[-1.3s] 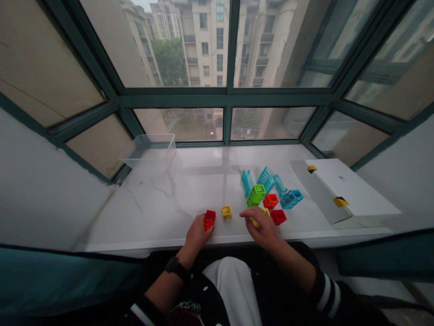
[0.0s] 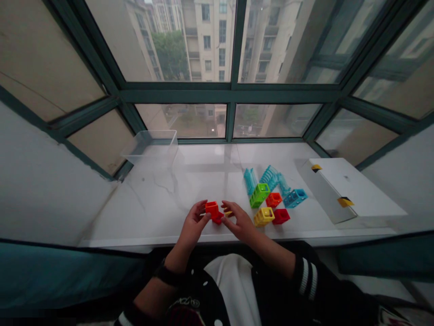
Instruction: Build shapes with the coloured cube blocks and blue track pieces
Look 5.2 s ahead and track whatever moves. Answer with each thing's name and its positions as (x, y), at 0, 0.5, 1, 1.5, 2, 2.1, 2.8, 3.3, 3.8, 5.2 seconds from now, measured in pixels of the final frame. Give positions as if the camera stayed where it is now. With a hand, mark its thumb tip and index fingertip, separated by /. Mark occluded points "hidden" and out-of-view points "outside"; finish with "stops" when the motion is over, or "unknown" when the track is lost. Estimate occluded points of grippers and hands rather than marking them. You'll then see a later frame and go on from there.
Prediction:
orange cube block: (212, 208) (224, 209) (231, 209) (248, 205) (289, 192) (287, 192) (278, 195) stops
red cube block: (218, 218) (218, 218) (218, 218) (218, 218) (218, 218) (218, 218) (218, 218) (218, 218) (218, 218) (215, 209)
left hand: (210, 213)/(207, 202) (224, 218)/(218, 204) (226, 218)/(224, 204) (238, 217)/(233, 203) (210, 220)/(207, 210) (211, 220)/(208, 210) (211, 220)/(209, 211) (211, 220)/(210, 212) (212, 220)/(210, 212) (214, 213)/(213, 205)
right hand: (222, 218)/(221, 203) (223, 216)/(226, 204) (231, 215)/(232, 199) (245, 213)/(251, 191) (284, 196)/(293, 182) (282, 196)/(290, 184) (274, 199)/(278, 186) (274, 200)/(278, 187) (274, 200)/(279, 186) (236, 215)/(232, 199)

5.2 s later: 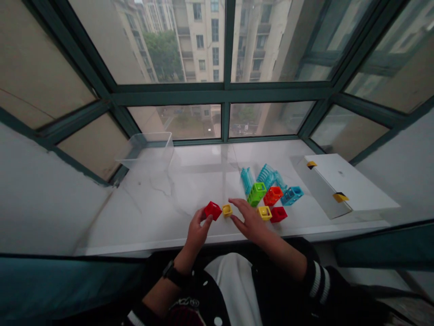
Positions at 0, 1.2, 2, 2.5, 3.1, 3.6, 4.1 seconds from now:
red cube block: (213, 211) (226, 212) (237, 211) (295, 200) (286, 207) (284, 209) (284, 210)
left hand: (211, 214)/(210, 207) (227, 221)/(222, 209) (232, 226)/(229, 211) (215, 218)/(214, 217) stops
right hand: (233, 216)/(229, 200) (227, 222)/(227, 203) (235, 222)/(235, 201) (287, 207)/(293, 192) (281, 214)/(285, 202) (279, 215)/(283, 204) (276, 217)/(279, 207)

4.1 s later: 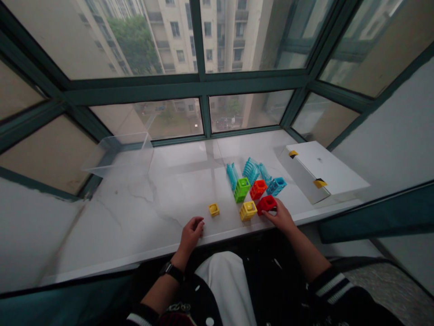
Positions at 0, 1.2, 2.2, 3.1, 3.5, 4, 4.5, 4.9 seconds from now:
yellow cube block: (214, 209) (214, 209) (204, 213) (214, 214) (217, 214) (237, 208) (259, 199) (253, 204)
left hand: (203, 222)/(204, 220) (207, 220)/(203, 211) (204, 222)/(199, 214) (216, 226)/(207, 212) (217, 226)/(211, 213) (236, 220)/(231, 204) (249, 221)/(244, 203) (250, 218)/(246, 208)
right hand: (263, 210)/(265, 200) (261, 212)/(265, 200) (261, 199)/(255, 190) (219, 220)/(213, 209) (223, 221)/(217, 203) (240, 215)/(232, 198) (261, 206)/(256, 191) (257, 210)/(250, 198)

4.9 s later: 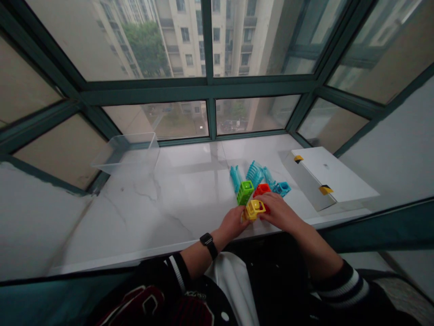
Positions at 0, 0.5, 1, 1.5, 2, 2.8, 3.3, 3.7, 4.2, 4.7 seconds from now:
left hand: (252, 222)/(249, 212) (251, 222)/(248, 211) (251, 222)/(248, 211) (248, 222)/(247, 210) (195, 225)/(197, 218) (193, 225)/(197, 218) (193, 226)/(196, 218) (192, 228)/(198, 217) (192, 232)/(200, 219) (195, 233)/(200, 218)
right hand: (259, 214)/(253, 201) (259, 215)/(251, 202) (259, 215)/(251, 203) (260, 215)/(252, 203) (260, 215)/(250, 201) (230, 229)/(222, 222) (220, 233)/(213, 221) (221, 232)/(214, 221) (224, 241)/(214, 224) (223, 241)/(214, 224)

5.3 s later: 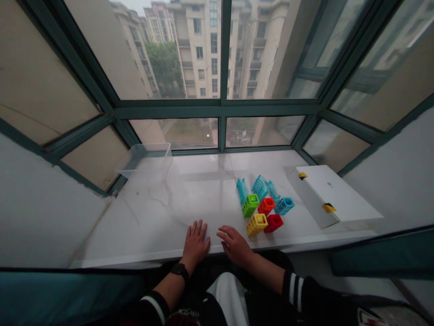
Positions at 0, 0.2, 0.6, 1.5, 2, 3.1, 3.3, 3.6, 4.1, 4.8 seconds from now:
yellow cube block: (260, 220) (260, 220) (260, 219) (241, 224) hidden hidden hidden hidden hidden (233, 227)
yellow cube block: (256, 225) (256, 224) (256, 223) (233, 226) (223, 230) (225, 226) (224, 225) (216, 227) (210, 233) (209, 235)
yellow cube block: (253, 228) (253, 228) (252, 227) (225, 229) (216, 231) (218, 205) stops
yellow cube block: (250, 232) (250, 231) (250, 231) (216, 233) hidden hidden hidden (193, 217) stops
left hand: (207, 237)/(207, 224) (207, 237)/(206, 224) (207, 237)/(206, 224) (220, 238)/(217, 220) (215, 236)/(215, 228) (213, 213)/(210, 197) (207, 217)/(207, 204) (210, 222)/(209, 211) (208, 236)/(211, 226) (201, 236)/(203, 227)
right hand: (225, 243)/(216, 234) (242, 233)/(232, 229) (262, 224)/(257, 213) (242, 230)/(235, 221) (225, 236)/(223, 228) (229, 231)/(227, 219) (228, 230)/(225, 219) (220, 232)/(217, 220) (227, 227)/(225, 218) (273, 217)/(278, 213)

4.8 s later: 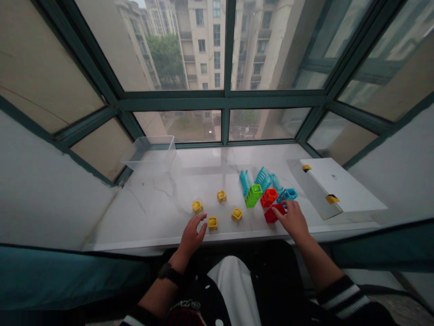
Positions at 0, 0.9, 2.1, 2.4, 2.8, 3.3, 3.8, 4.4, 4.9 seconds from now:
red cube block: (279, 210) (231, 213) (235, 206) (233, 204) (236, 209) (244, 218) (244, 219) (244, 219) hidden
red cube block: (273, 214) (224, 215) (220, 204) stops
red cube block: (269, 217) (217, 217) (195, 220) (190, 221) (192, 213) (190, 212) (190, 212) (190, 212) hidden
joined green cube blocks: (255, 192) (255, 192) (255, 192) (255, 192) (255, 192) (255, 192) (253, 191) (235, 200) (227, 206)
joined green cube blocks: (250, 201) (250, 201) (250, 201) (250, 201) (250, 201) (250, 201) (250, 200) (221, 208) (207, 204)
left hand: (205, 223)/(207, 215) (218, 220)/(219, 210) (196, 207)/(194, 212) (193, 220)/(190, 212) (197, 215)/(192, 201) (199, 226)/(199, 215) (200, 225)/(201, 215) (221, 214)/(220, 201) (208, 208)/(207, 198)
right hand: (275, 207)/(280, 203) (234, 219)/(226, 206) (237, 211)/(234, 201) (236, 209)/(233, 199) (240, 215)/(237, 204) (244, 224)/(244, 214) (256, 195)/(252, 184) (236, 206)/(235, 195) (229, 212)/(226, 202)

